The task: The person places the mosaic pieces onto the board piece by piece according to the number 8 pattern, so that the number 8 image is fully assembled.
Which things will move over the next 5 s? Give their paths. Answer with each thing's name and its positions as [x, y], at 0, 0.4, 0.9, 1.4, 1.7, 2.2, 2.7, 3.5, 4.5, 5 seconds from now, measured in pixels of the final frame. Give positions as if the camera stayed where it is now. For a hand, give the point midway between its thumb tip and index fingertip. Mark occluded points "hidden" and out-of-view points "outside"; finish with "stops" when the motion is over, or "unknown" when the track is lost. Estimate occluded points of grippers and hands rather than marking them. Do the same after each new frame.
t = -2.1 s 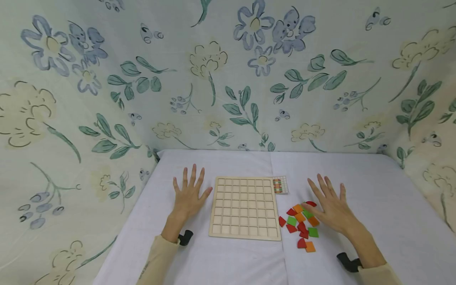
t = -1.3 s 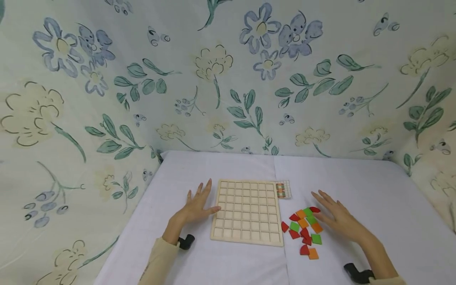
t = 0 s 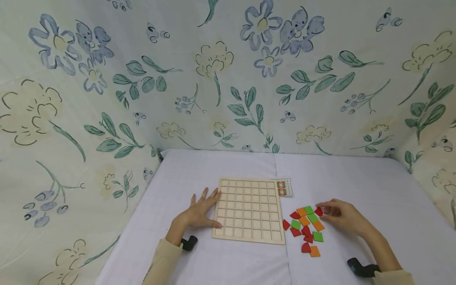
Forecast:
red quarter-circle mosaic piece: [318, 212] [318, 210] [311, 199] [291, 189] [279, 184] [261, 182] [256, 184] stops
right hand: [322, 214] [323, 212] [316, 202] [296, 191] [284, 186] [265, 183] [259, 184] [258, 183] [260, 182] [280, 185]

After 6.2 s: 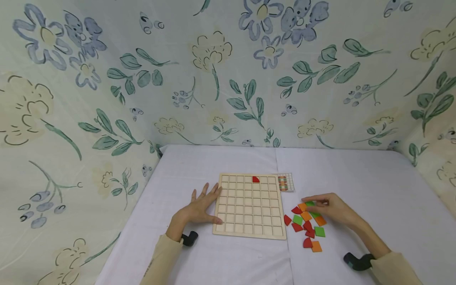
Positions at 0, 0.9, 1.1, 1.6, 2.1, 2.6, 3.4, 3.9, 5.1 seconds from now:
orange square mosaic piece: [303, 207] [305, 204] [305, 204] [305, 203] [303, 202] [302, 200] [280, 185] [260, 181] [248, 179]
right hand: [308, 206] [310, 205] [310, 204] [309, 204] [309, 205] [308, 201] [285, 185] [266, 182] [253, 180]

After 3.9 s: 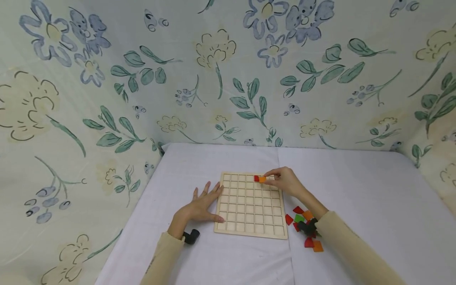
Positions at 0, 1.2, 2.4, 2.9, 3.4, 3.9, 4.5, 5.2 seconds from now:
orange square mosaic piece: [262, 180] [250, 178] stops
right hand: [268, 181] [254, 179] [253, 178] [267, 177] [301, 186] [317, 199] [321, 204] [321, 203]

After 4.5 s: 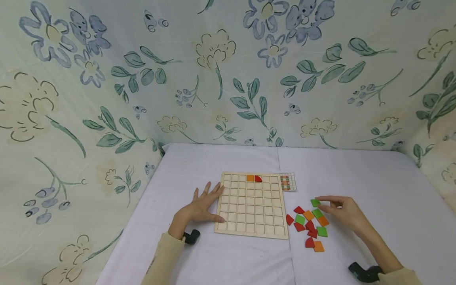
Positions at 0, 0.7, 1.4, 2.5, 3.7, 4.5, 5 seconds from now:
red quarter-circle mosaic piece: [299, 211] [299, 211] [299, 211] [296, 208] [303, 205] stops
right hand: [322, 204] [322, 204] [323, 205] [302, 209] [305, 207] [309, 205] [310, 206]

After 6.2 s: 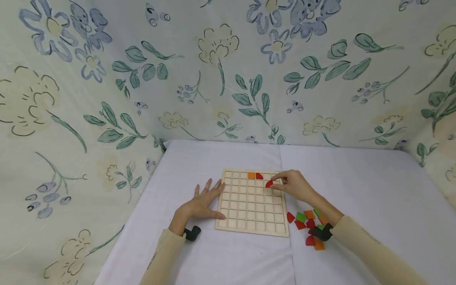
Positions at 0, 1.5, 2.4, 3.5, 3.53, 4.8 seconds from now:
red quarter-circle mosaic piece: [269, 184] [245, 176] stops
right hand: [274, 186] [250, 175] [249, 175] [322, 192] [322, 194] [326, 203]

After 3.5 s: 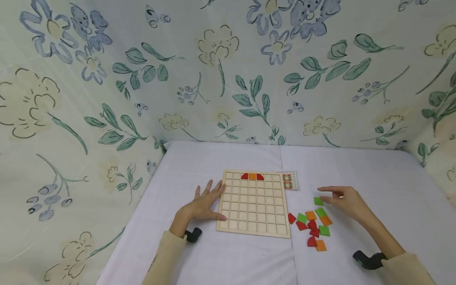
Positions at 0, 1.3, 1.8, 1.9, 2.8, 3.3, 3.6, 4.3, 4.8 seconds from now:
green square mosaic piece: [318, 201] [320, 200] [313, 193] [309, 189] [255, 181] [249, 183] [249, 183] [246, 182] [245, 182]
right hand: [323, 195] [327, 203] [320, 196] [315, 193] [260, 182] [253, 184] stops

